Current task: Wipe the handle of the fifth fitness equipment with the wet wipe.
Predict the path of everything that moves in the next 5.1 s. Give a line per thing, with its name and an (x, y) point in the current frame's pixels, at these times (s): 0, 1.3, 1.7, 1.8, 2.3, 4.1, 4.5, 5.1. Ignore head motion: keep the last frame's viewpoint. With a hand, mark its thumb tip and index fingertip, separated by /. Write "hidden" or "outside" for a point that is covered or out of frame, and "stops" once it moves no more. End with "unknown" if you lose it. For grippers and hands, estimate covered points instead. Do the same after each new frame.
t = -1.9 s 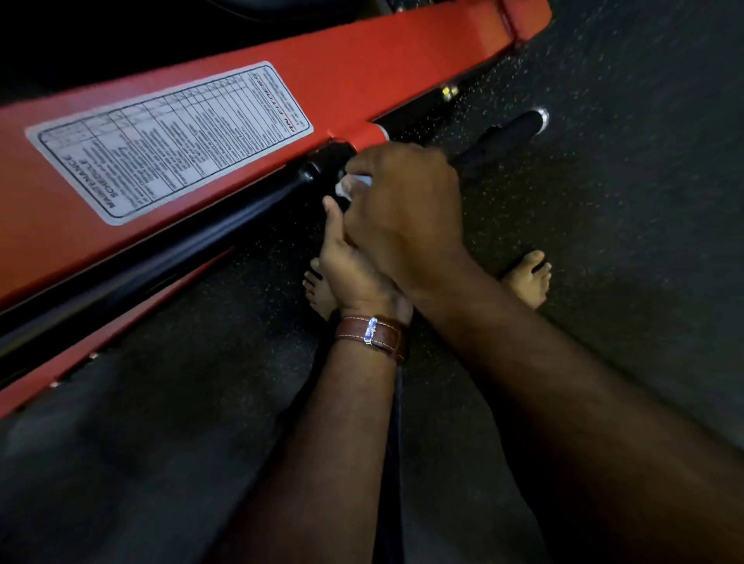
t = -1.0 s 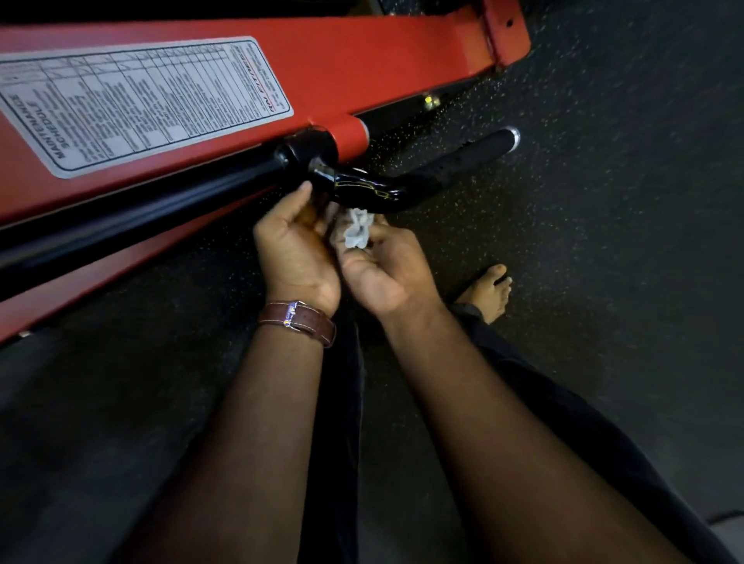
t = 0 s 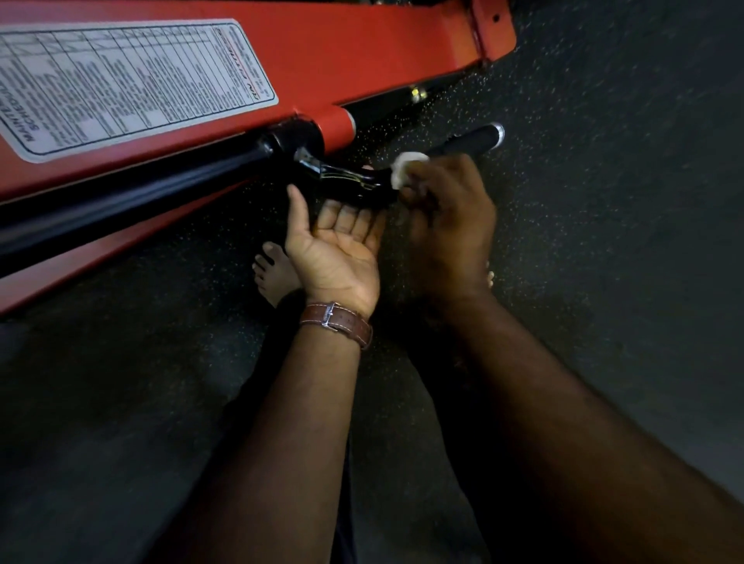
white wet wipe: (407, 167) (432, 186) (404, 160) (405, 213) (420, 144) hidden hidden (481, 127)
left hand: (302, 187)/(351, 187) (363, 155)/(393, 171) (400, 176)/(398, 173) (412, 220)/(415, 195) (425, 242)/(416, 182) unknown
right hand: (411, 194)/(406, 179) (412, 187)/(407, 174) (398, 201)/(398, 178) (399, 216)/(392, 198) (441, 157)/(429, 149) unknown

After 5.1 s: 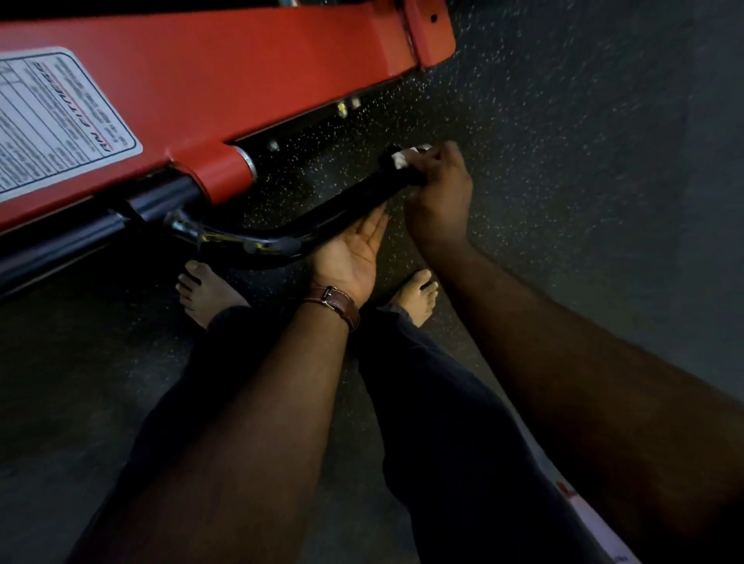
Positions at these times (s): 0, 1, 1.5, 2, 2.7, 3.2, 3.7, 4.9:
white wet wipe: (407, 157) (419, 162) (412, 163) (425, 149) (421, 141) (412, 181) (404, 222) hidden
left hand: (341, 208)/(365, 194) (425, 217)/(431, 190) (387, 184)/(366, 171) (390, 177)/(375, 171) (394, 174)/(373, 171) (392, 193)/(378, 182) (325, 223)/(333, 204) unknown
right hand: (405, 165)/(401, 158) (414, 178)/(408, 161) (408, 188)/(407, 165) (421, 159)/(415, 152) (428, 146)/(420, 137) (401, 185)/(405, 192) (409, 239)/(393, 222) unknown

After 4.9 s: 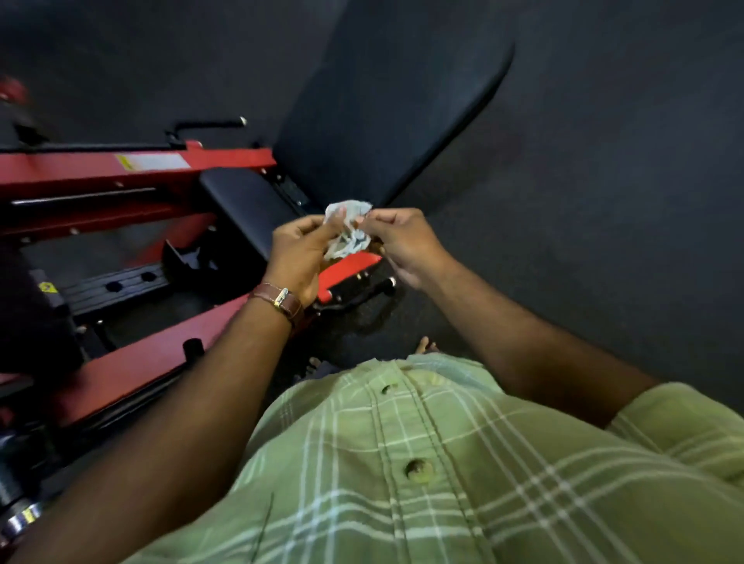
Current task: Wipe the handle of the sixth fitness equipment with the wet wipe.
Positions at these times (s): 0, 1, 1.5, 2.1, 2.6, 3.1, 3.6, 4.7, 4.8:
white wet wipe: (346, 228) outside outside hidden hidden hidden hidden hidden hidden
left hand: (345, 223)/(345, 228) outside outside unknown
right hand: (354, 228)/(350, 233) outside outside unknown

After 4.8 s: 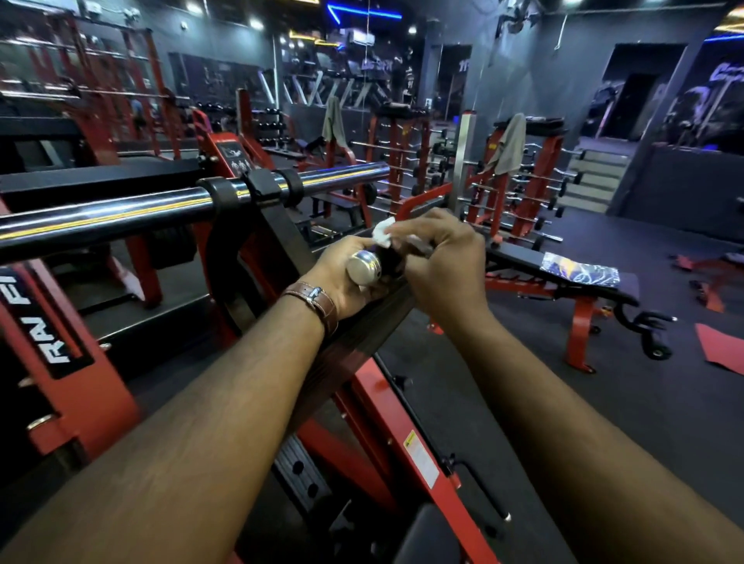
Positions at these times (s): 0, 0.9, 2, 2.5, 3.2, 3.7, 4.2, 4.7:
white wet wipe: (382, 231) (382, 231) (404, 257) (402, 245) (400, 228) (432, 212) (415, 236) (417, 253)
left hand: (382, 246)/(394, 248) (359, 241)/(372, 265) (359, 245)/(381, 258) (355, 241)/(374, 231) (367, 245)/(359, 254) (389, 251)/(352, 255) (412, 262)/(360, 264) (427, 250)/(382, 261)
right hand: (400, 247)/(387, 230) (399, 263)/(382, 242) (397, 250)/(410, 252) unknown

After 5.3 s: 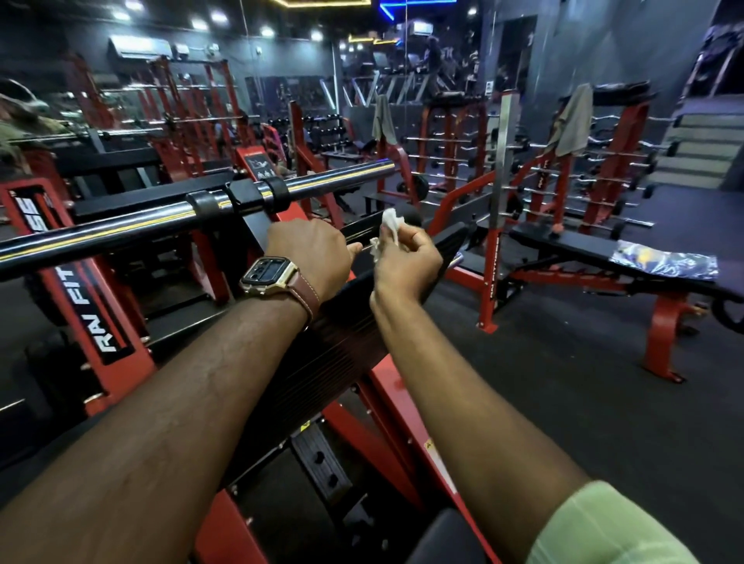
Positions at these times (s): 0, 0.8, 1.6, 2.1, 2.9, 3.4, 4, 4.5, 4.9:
white wet wipe: (389, 227) (398, 202) (418, 203) (396, 210) (418, 215) hidden hidden hidden (422, 212)
left hand: (362, 238)/(322, 248) (366, 238)/(333, 238) (368, 236)/(333, 237) (367, 232)/(346, 224) (374, 223)/(361, 220) (385, 223)/(366, 222) (402, 223)/(377, 220) (402, 222)/(369, 218) (401, 224)/(369, 217)
right hand: (386, 224)/(393, 223) (408, 211)/(402, 197) (419, 210)/(404, 201) (404, 225)/(392, 207) (418, 220)/(410, 207) (408, 218)/(399, 225) (407, 223)/(400, 233) (401, 209)/(397, 220) (414, 213)/(401, 222)

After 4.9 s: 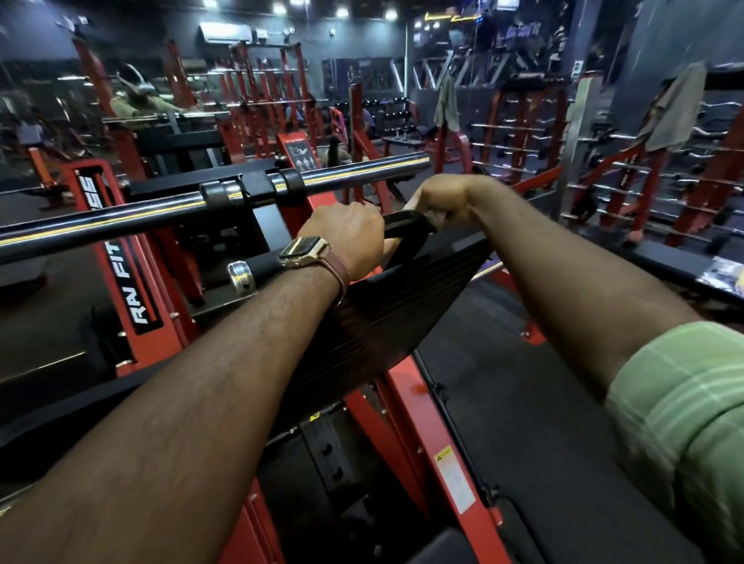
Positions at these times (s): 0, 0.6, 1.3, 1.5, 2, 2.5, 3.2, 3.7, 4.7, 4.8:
white wet wipe: (435, 217) (432, 227) (429, 243) (429, 241) hidden hidden (415, 240) (402, 249) outside outside
left hand: (397, 233)/(363, 222) (401, 233)/(366, 230) (399, 234)/(366, 229) (400, 233)/(365, 228) (401, 232)/(367, 229) (403, 234)/(367, 234) (374, 243)/(366, 235) (376, 238)/(364, 222) outside outside
right hand: (426, 217)/(410, 227) (443, 229)/(425, 229) (428, 241)/(410, 241) (419, 232)/(406, 238) (394, 244)/(396, 246) (425, 250)/(420, 250) (412, 241)/(411, 234) (395, 260)/(404, 245) outside outside

